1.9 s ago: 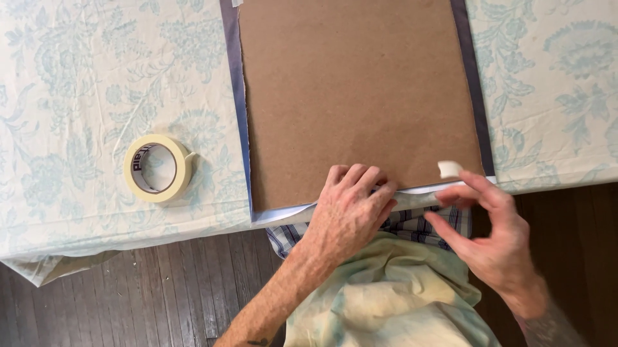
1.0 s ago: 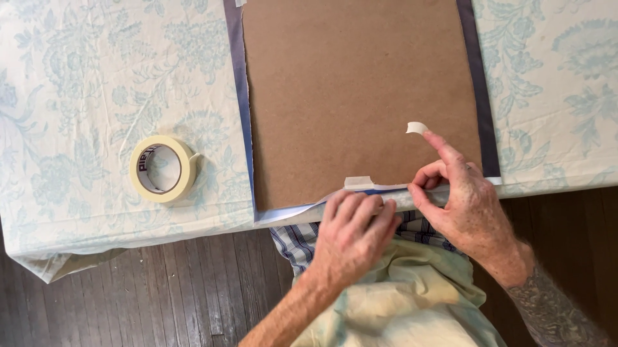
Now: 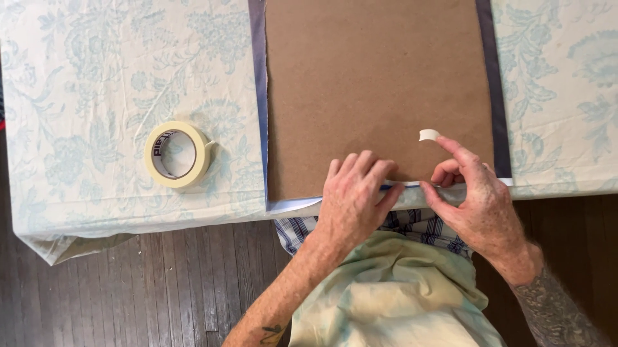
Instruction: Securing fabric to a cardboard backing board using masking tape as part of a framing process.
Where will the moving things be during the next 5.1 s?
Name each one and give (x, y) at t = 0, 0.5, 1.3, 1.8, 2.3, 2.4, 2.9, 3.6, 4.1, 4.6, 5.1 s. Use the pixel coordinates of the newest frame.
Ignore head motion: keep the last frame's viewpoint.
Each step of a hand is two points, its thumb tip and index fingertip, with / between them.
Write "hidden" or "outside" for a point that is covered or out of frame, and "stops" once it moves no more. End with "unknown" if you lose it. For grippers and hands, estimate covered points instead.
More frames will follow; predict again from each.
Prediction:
piece of masking tape: (429, 135) (420, 182) (406, 189) (398, 184) (397, 182) (397, 182) (398, 182) (404, 181) (395, 183) (401, 183) (404, 181)
blue printed fabric: (386, 187) (382, 191) (375, 189) (385, 189) (388, 188) (388, 188) (390, 188) (399, 187) stops
left hand: (401, 185)/(392, 172) (408, 200)/(399, 198) (399, 186)/(405, 185) (385, 176)/(392, 182) (383, 175)/(388, 182) (383, 175)/(388, 183) (384, 174)/(388, 181) (387, 178)/(390, 176) (377, 186)/(389, 179) (389, 184)/(390, 175) (390, 176)/(382, 177)
right hand: (426, 185)/(433, 138) (425, 185)/(430, 164) (411, 199)/(415, 179) (404, 186)/(410, 170) (404, 188)/(410, 169) (405, 188)/(410, 168) (403, 190)/(408, 167) (419, 200)/(416, 171) (414, 191)/(414, 187) (410, 193)/(412, 183) (410, 191)/(419, 181)

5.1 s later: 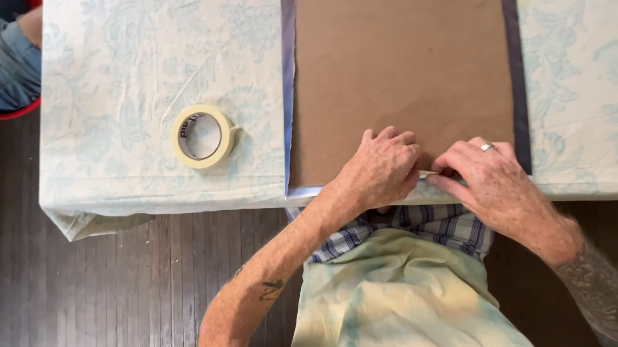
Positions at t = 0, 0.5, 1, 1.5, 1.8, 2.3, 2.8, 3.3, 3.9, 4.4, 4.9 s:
blue printed fabric: (419, 180) (419, 180) (418, 179) (417, 179) (416, 180) (416, 180) (416, 181) (402, 181) (394, 182) (399, 183) (402, 180)
left hand: (413, 169)/(404, 170) (412, 170)/(410, 168) (408, 169)/(408, 173) (408, 167)/(407, 172) (407, 165)/(401, 168) (410, 166)/(403, 164) (416, 172)/(403, 167) (416, 170)/(406, 155) (408, 174)/(405, 145) (400, 168)/(393, 165) (407, 173)/(399, 154)
right hand: (432, 184)/(441, 175) (429, 179)/(439, 172) (429, 178)/(441, 172) (429, 180)/(444, 175) (424, 177)/(447, 174) (422, 175)/(453, 178) (419, 175)/(449, 181) (425, 170)/(432, 179) (421, 178)/(446, 178) (429, 176)/(459, 169) (423, 174)/(461, 167)

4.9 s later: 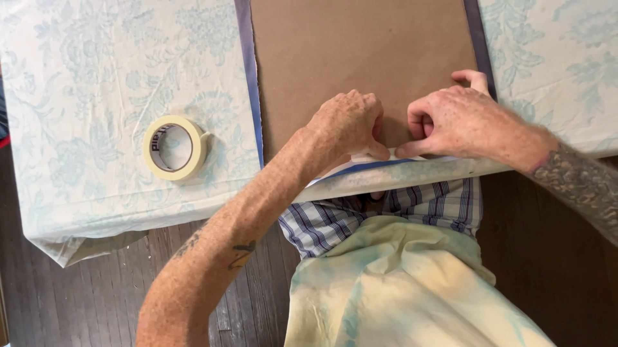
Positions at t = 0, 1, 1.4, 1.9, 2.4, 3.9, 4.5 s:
blue printed fabric: (375, 165) (377, 149) (372, 143) (367, 148) (376, 150) (318, 169) (311, 167)
left hand: (379, 157)/(369, 139) (390, 194)/(381, 172) (395, 190)/(384, 163) (385, 188)/(377, 167) (398, 193)/(382, 158) (217, 186)/(195, 166) (201, 171)/(178, 148)
right hand: (394, 156)/(430, 144) (424, 162)/(409, 146) (418, 165)/(406, 154) (408, 153)/(413, 152) (413, 155)/(413, 150) (354, 156)/(368, 161) (358, 139)/(363, 134)

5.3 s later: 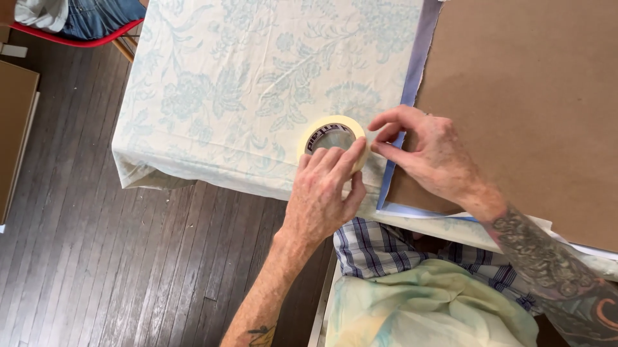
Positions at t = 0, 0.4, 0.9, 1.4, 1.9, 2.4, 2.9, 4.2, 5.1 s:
masking tape roll: (333, 145) (343, 147) (343, 142) (346, 149) (322, 128) (326, 132) stops
piece of masking tape: hidden (393, 151) (401, 140) (402, 142) (433, 165) (460, 186) (484, 204) (472, 212) (458, 208)
blue printed fabric: (464, 218) (464, 218) (464, 218) (464, 218) (464, 218) (464, 218) (560, 240) (550, 238) (514, 230)
left hand: (356, 174)/(364, 140) (375, 159)/(383, 148) (380, 147)/(381, 140) (379, 147)/(378, 150) (358, 137)/(359, 104) (423, 213)/(415, 192) (451, 217)/(444, 215) (438, 210)/(444, 210) (438, 210)/(443, 208)
right hand: (372, 149)/(366, 130) (408, 151)/(404, 136) (390, 146)/(390, 132) (383, 147)/(389, 138) (360, 272)/(348, 288) (505, 255)/(503, 244) (493, 206)/(485, 196) (473, 210)/(482, 201) (466, 212)/(479, 206)

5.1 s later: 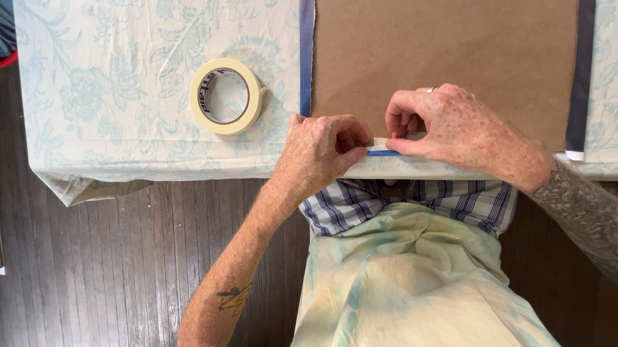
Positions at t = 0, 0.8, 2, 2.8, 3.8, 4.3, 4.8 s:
blue printed fabric: (388, 153) (383, 153) (407, 151) (399, 156) (404, 157) (409, 157) (403, 159)
left hand: (361, 152)/(364, 148) (359, 151)/(365, 149) (369, 157)/(368, 153) (375, 149)/(372, 151) (386, 147)/(371, 150) (377, 145)/(372, 146) (375, 143)/(367, 147)
right hand: (387, 147)/(397, 137) (387, 150)/(392, 134) (409, 138)/(401, 127) (393, 147)/(402, 148) (394, 149)/(408, 148) stops

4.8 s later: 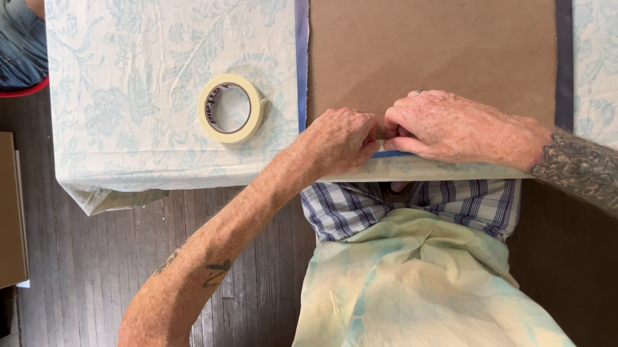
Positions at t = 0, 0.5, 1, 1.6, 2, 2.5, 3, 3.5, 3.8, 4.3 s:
blue printed fabric: (396, 154) (397, 152) (390, 153) (392, 153) (420, 152) (427, 152) (404, 149) (421, 151) stops
left hand: (372, 142)/(364, 146) (374, 141)/(364, 147) (377, 138)/(367, 145) (377, 140)/(368, 144) (384, 142)/(372, 139) (364, 122)/(357, 129) (399, 183)/(381, 143) (407, 179)/(389, 151) (408, 185)/(399, 146) (334, 163)/(323, 141)
right hand: (390, 148)/(406, 146) (389, 146)/(405, 145) (385, 149)/(398, 149) (384, 146)/(400, 149) (388, 144)/(393, 134) (406, 124)/(401, 118) (417, 148)/(401, 132) (428, 148)/(407, 137) (439, 151)/(423, 131) (432, 147)/(427, 145)

